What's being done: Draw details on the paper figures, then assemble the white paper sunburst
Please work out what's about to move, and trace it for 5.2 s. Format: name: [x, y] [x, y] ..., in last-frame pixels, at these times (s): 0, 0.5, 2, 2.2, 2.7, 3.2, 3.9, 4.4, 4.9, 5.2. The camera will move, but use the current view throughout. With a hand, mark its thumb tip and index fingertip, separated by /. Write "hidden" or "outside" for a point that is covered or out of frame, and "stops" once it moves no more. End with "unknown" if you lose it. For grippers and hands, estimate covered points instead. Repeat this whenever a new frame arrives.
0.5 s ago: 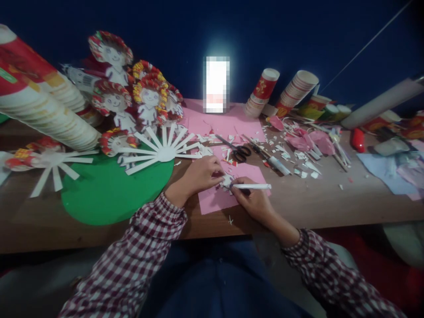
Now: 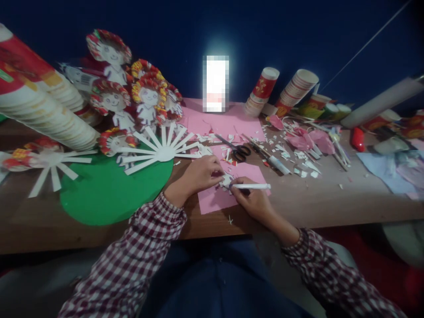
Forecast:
white marker pen: [251, 186] [251, 186] [251, 186] [251, 187] [252, 186] [254, 185] [256, 183] [259, 182] [254, 184] [263, 178]
right hand: [232, 188]/[230, 187] [232, 187]/[230, 187] [232, 190]/[230, 191] [232, 191]/[230, 191] [233, 191]/[231, 191] [235, 190]/[233, 189] [235, 189]/[234, 189] [238, 187]/[237, 187] [235, 190]/[234, 189] [242, 182]/[242, 183]

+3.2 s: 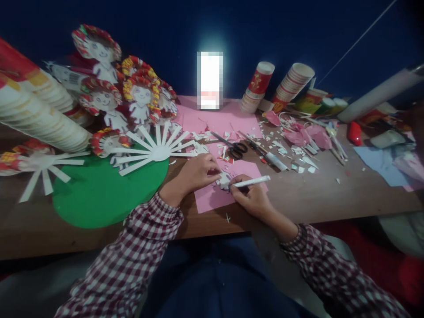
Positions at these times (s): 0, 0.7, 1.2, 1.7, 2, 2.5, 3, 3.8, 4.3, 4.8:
white marker pen: [251, 182] [253, 180] [255, 180] [251, 181] [260, 175] [269, 165] [257, 156] [245, 164] stops
left hand: [221, 175]/[220, 175] [221, 175]/[221, 174] [222, 175]/[221, 174] [222, 175]/[220, 174] [219, 172]/[221, 173] [218, 174]/[221, 174] [214, 173]/[220, 173] stops
right hand: [232, 188]/[230, 187] [232, 187]/[231, 187] [235, 185]/[233, 185] [232, 188]/[231, 187] [238, 180]/[239, 181] [241, 172]/[240, 170] [235, 162]/[237, 165] [227, 173]/[229, 175] stops

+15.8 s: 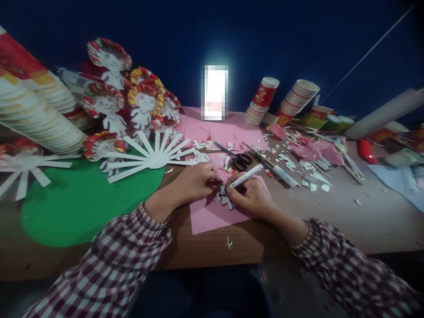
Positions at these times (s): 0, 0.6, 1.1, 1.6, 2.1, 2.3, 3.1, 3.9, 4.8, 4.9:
white marker pen: [246, 176] [246, 176] [244, 178] [243, 178] [243, 178] [243, 178] [248, 175] [255, 172] [253, 171] [251, 173]
right hand: [230, 190]/[228, 193] [229, 190]/[228, 193] [230, 194]/[228, 196] [229, 194]/[228, 196] [229, 195]/[227, 196] [230, 193]/[227, 195] [231, 190]/[229, 190] [234, 183]/[234, 178] [232, 182]/[232, 181] [231, 184]/[230, 182]

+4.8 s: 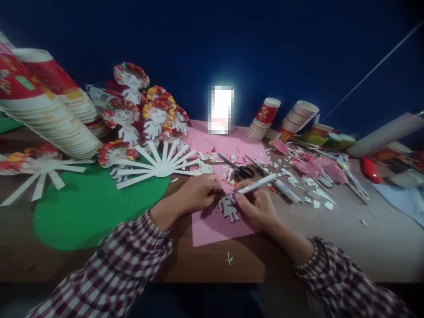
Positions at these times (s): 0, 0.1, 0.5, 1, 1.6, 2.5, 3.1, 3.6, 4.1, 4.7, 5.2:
white marker pen: [256, 185] [253, 187] [250, 187] [248, 189] [247, 191] stops
right hand: [235, 195]/[234, 193] [233, 196]/[232, 194] [231, 198]/[233, 201] [231, 200]/[231, 203] [229, 201]/[228, 204] [228, 201]/[227, 205] [229, 201]/[229, 206] [228, 203]/[227, 206] [228, 205]/[228, 207] stops

